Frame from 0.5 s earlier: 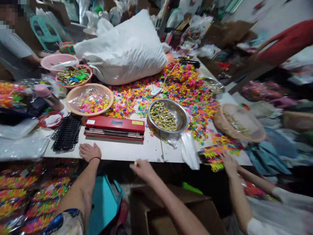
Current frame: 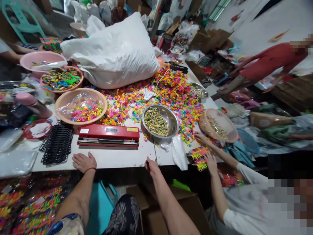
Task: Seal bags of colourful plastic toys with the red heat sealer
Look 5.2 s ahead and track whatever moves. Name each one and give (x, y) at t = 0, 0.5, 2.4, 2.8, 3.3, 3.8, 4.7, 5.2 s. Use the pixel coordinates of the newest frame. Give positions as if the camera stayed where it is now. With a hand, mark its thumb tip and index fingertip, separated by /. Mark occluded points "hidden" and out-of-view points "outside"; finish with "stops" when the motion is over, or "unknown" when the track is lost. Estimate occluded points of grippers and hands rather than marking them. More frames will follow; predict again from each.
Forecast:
left hand: (89, 153)/(78, 153) (90, 153)/(78, 152) (115, 117)/(110, 127) (147, 93)/(147, 97) unknown
right hand: (143, 153)/(146, 160) (142, 162)/(145, 163) (151, 96)/(151, 97) (156, 93)/(158, 93) (161, 96)/(161, 100) (158, 97)/(157, 100) (157, 96)/(156, 99) (155, 95)/(155, 98)

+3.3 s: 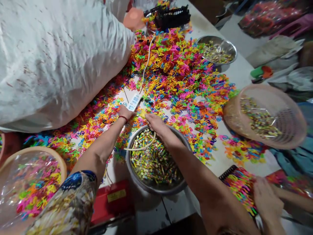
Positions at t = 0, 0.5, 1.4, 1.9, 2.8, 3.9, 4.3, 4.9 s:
white power strip: (131, 105) (136, 103) (134, 105) (132, 104) (127, 105) (119, 106) stops
yellow plug with white cord: (143, 115) (141, 110) (137, 112) (135, 114) (128, 117) (120, 104) (120, 104) hidden
red heat sealer: (105, 204) (105, 204) (105, 204) (105, 204) (105, 204) (91, 214) (95, 197) (100, 184)
right hand: (143, 113)/(146, 119) (141, 108)/(142, 114) (138, 111)/(138, 116) (134, 113)/(136, 117) (128, 115)/(129, 119) (101, 170)/(104, 168) unknown

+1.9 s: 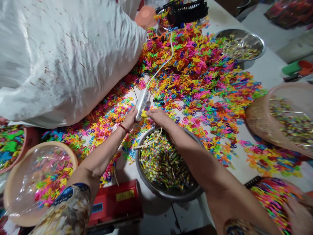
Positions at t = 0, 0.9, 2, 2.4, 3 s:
white power strip: (142, 104) (138, 104) (129, 105) stops
yellow plug with white cord: (144, 114) (137, 117) (130, 103) (130, 103) hidden
red heat sealer: (108, 206) (108, 206) (100, 211) (104, 195) (108, 183)
left hand: (138, 107)/(139, 105) (134, 108)/(135, 105) (54, 225)/(58, 229) (58, 214)/(66, 215) (60, 226)/(62, 224)
right hand: (145, 113)/(146, 117) (138, 115)/(139, 119) (109, 169)/(113, 167) unknown

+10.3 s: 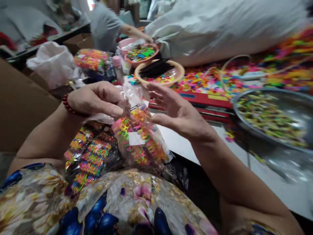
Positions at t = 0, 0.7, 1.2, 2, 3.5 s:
clear bag of colourful toys: (139, 136) (198, 140) (203, 140) (209, 146) (209, 143)
left hand: (135, 108)/(123, 107) (205, 99)/(192, 112) (197, 134)/(191, 136) (206, 136)/(202, 134) (210, 102)/(193, 106)
right hand: (150, 118)/(144, 85) (223, 97)/(220, 108) (217, 101)/(216, 110) (226, 108)/(221, 117) (230, 118)/(237, 118)

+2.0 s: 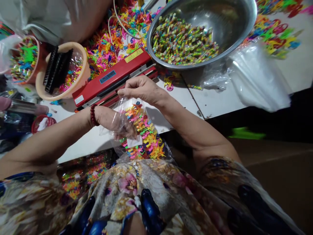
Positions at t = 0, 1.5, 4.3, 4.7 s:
clear bag of colourful toys: (141, 133) (132, 137) (132, 121) (133, 119)
left hand: (135, 122)/(136, 116) (100, 94)/(100, 104) (100, 105)/(103, 110) (100, 104)/(99, 109)
right hand: (116, 91)/(130, 95) (124, 102)/(133, 93) (138, 79)/(140, 84) (135, 83)/(138, 88)

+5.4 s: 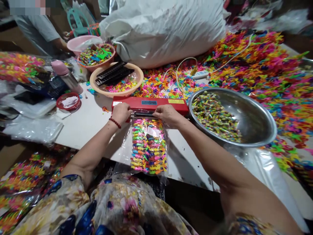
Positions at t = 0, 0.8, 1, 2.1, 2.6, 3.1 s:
left hand: (131, 110)/(129, 112) (137, 111)/(135, 111) (138, 107)/(138, 108) (144, 109)/(142, 110) (146, 112)/(143, 112) (143, 109)/(140, 111)

